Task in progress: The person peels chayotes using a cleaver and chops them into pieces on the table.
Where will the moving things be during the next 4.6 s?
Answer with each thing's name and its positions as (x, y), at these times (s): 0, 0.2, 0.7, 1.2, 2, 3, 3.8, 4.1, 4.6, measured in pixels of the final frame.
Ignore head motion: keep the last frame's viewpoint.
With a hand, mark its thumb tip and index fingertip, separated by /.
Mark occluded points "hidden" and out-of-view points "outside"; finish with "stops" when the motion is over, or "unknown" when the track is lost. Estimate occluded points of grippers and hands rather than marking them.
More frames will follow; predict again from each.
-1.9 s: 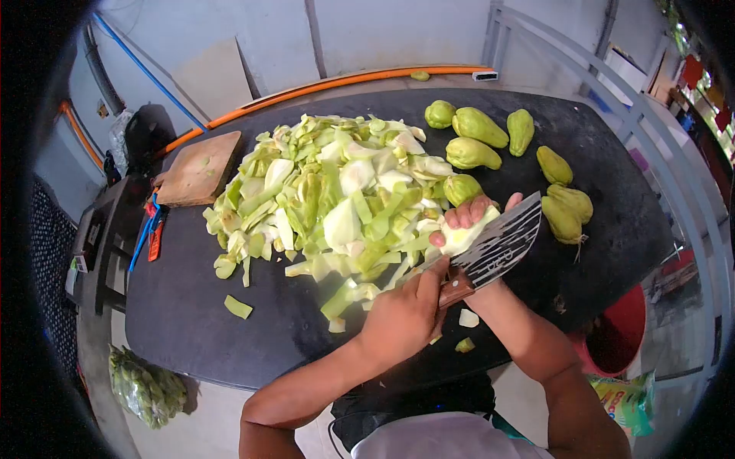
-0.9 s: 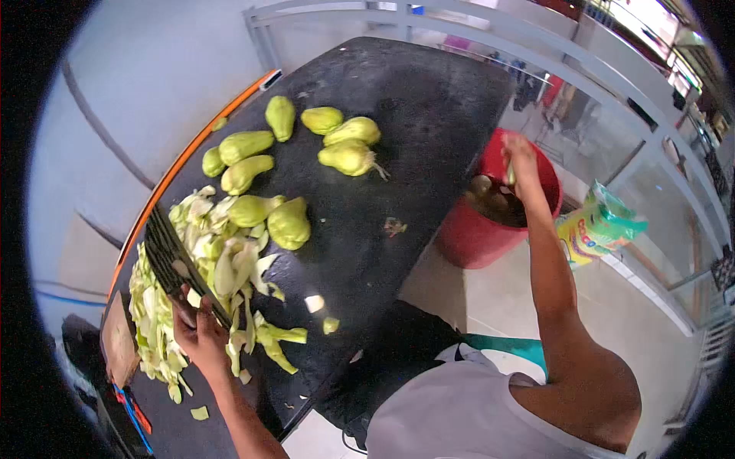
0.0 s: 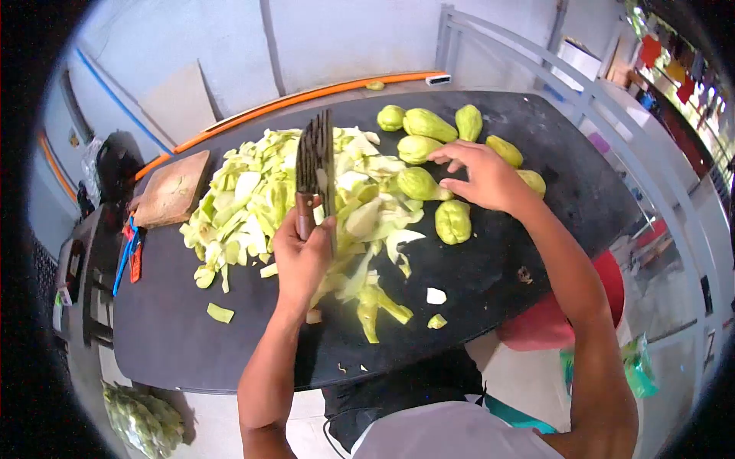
cleaver with wooden handle: (315, 170) (316, 168) (318, 170) (319, 157) (385, 210) (317, 181) (339, 181) (386, 210) (404, 235)
green chayote: (420, 184) (420, 188) (441, 150) (385, 181) hidden (395, 261) (384, 207) stops
left hand: (329, 222)/(319, 199) (329, 221)/(319, 201) (329, 220)/(322, 206) (318, 210)/(302, 222) (333, 251)/(330, 215) (300, 231)/(295, 214) (311, 237)/(307, 217) (342, 256)/(338, 218) (349, 263)/(357, 220)
right hand: (448, 187)/(436, 158) (434, 183)/(400, 182) (445, 163)/(439, 129) (372, 184)/(372, 188) (372, 227)/(375, 203) (386, 297)/(367, 264) (374, 200)/(366, 187) (383, 225)/(375, 211) (396, 207)/(377, 199)

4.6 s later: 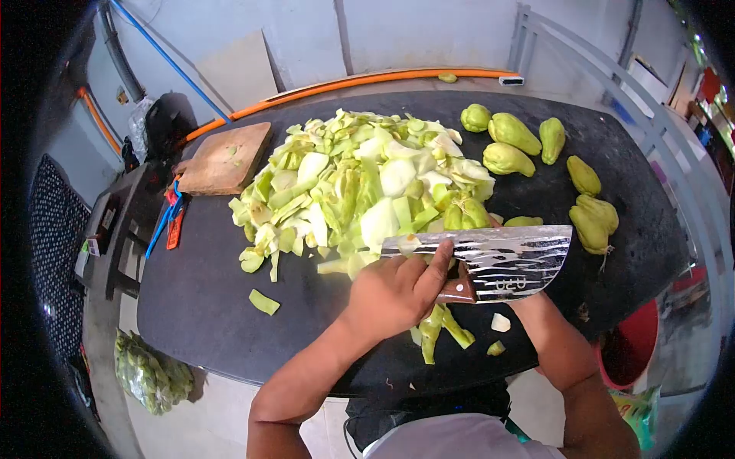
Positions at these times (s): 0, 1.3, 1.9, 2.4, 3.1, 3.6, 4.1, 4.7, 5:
cleaver with wooden handle: (496, 264) (460, 210) (423, 192) (484, 220) (512, 268) (438, 207) (500, 257) (490, 260) (475, 250)
green chayote: (467, 220) (474, 231) (480, 207) (478, 213) (475, 222) (486, 229) (473, 224) stops
left hand: (428, 282)/(449, 240) (402, 269)/(400, 239) (393, 251)/(385, 225) (428, 277)/(427, 231) (445, 297)/(454, 244) (397, 256)/(395, 217) (430, 295)/(444, 242) (412, 289)/(435, 239) (404, 281)/(424, 232)
right hand: (488, 227)/(466, 213) (459, 242)/(481, 204) (485, 218)/(473, 212) (482, 229)/(481, 212) (489, 248)/(479, 227) (480, 261)/(478, 223) (480, 244)/(476, 222) (468, 256)/(470, 222) (463, 264)/(474, 221)

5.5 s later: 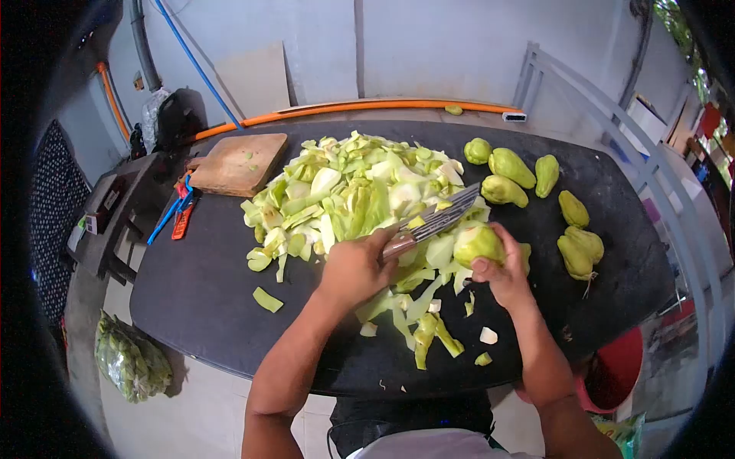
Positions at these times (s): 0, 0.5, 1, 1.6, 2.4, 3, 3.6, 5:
cleaver with wooden handle: (436, 218) (410, 217) (470, 257) (482, 272) (467, 264) (472, 263) (483, 265) (475, 267)
green chayote: (478, 246) (482, 226) (470, 227) (465, 234) (467, 233) (466, 230) (475, 234) (473, 232)
left hand: (390, 262)/(393, 233) (407, 259)/(409, 234) (448, 299)/(438, 243) (449, 306)/(451, 251) (436, 302)/(431, 246) (442, 303)/(439, 246) (454, 306)/(450, 249) (442, 304)/(438, 248)
right hand: (473, 260)/(475, 231) (506, 207)/(474, 206) (491, 211)/(462, 214) (483, 223)/(455, 213) (487, 226)/(468, 221) (486, 223)/(467, 216) (498, 230)/(469, 221) (493, 226)/(462, 216)

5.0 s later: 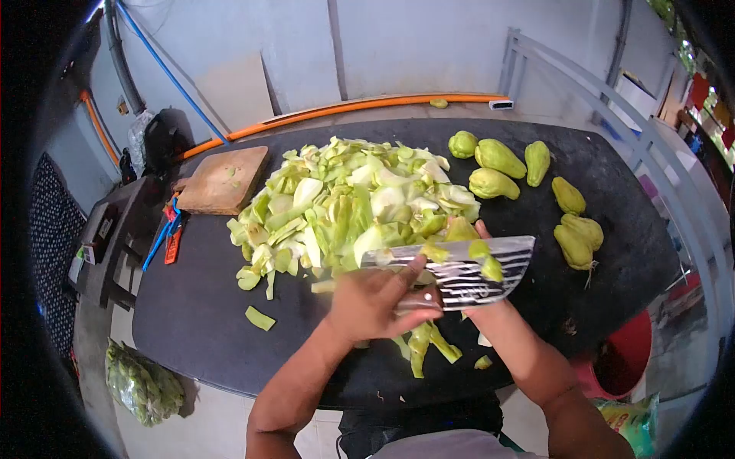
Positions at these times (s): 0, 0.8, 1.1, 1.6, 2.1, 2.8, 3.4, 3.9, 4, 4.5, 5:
cleaver with wooden handle: (463, 272) (434, 250) (433, 237) (471, 287) (457, 271) (450, 251) (461, 268) (412, 218) (418, 223) (468, 269) (475, 280)
green chayote: (461, 233) (461, 248) (461, 255) (457, 239) (457, 230) (456, 231) (455, 231) (460, 236) (458, 240) (462, 232) (459, 238)
left hand: (431, 314)/(421, 256) (407, 291)/(392, 242) (411, 283)/(391, 241) (440, 324)/(437, 268) (422, 310)/(412, 252) (421, 302)/(403, 252) (428, 317)/(416, 259) (390, 264)/(373, 234) (397, 267)/(375, 235) (442, 314)/(432, 255) (444, 319)/(438, 264)

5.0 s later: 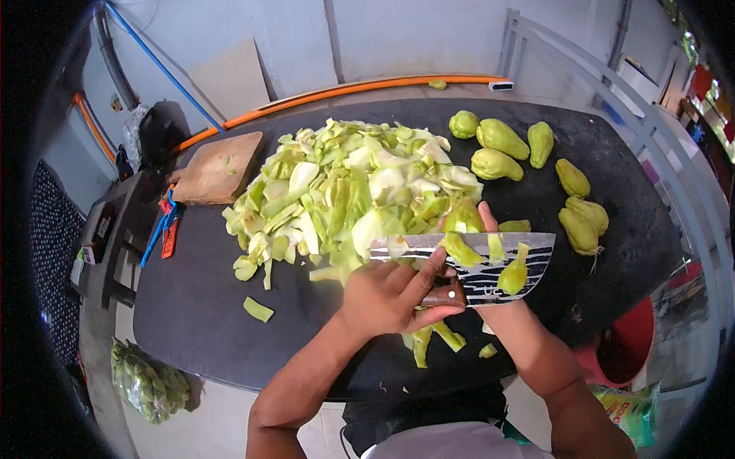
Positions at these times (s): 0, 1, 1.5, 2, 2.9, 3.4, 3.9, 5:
cleaver with wooden handle: (480, 266) (412, 208) (484, 273) (470, 262) (467, 262) (407, 192) (470, 239) (478, 262)
green chayote: (463, 221) (455, 238) (467, 224) (466, 219) (462, 219) (456, 224) hidden (474, 222)
left hand: (448, 308)/(441, 250) (383, 254)/(368, 221) (451, 316)/(447, 256) (438, 304)/(430, 243) (435, 306)/(422, 246) (385, 243)/(367, 223) (440, 293)/(420, 237) (446, 308)/(439, 246)
right hand: (490, 200)/(453, 212) (479, 212)/(437, 212) (502, 203)/(455, 206) (492, 204)/(456, 205) (491, 206)/(459, 209) (479, 195)/(440, 207) (490, 207)/(462, 198) (497, 206)/(464, 202)

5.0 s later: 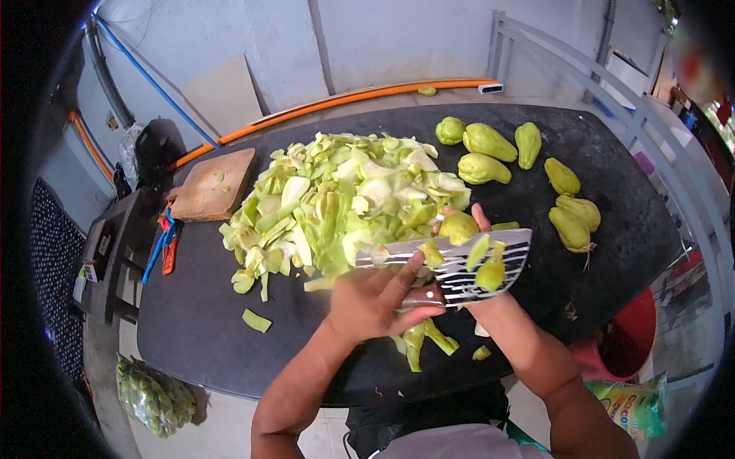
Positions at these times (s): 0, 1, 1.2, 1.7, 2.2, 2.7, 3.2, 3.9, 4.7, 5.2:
cleaver with wooden handle: (462, 266) (442, 256) (445, 260) (452, 261) (442, 254) (463, 276) (448, 269) (457, 274) (467, 281) (412, 217)
green chayote: (458, 227) (448, 222) (450, 222) (446, 224) (443, 221) (451, 232) (447, 227) (444, 230) (450, 236) (451, 240)
left hand: (434, 312)/(422, 253) (415, 302)/(398, 246) (420, 307)/(405, 248) (421, 310)/(404, 251) (414, 300)/(395, 247) (432, 314)/(422, 259) (420, 310)/(406, 252) (432, 314)/(420, 259) (432, 323)/(427, 267) (385, 265)/(367, 235)

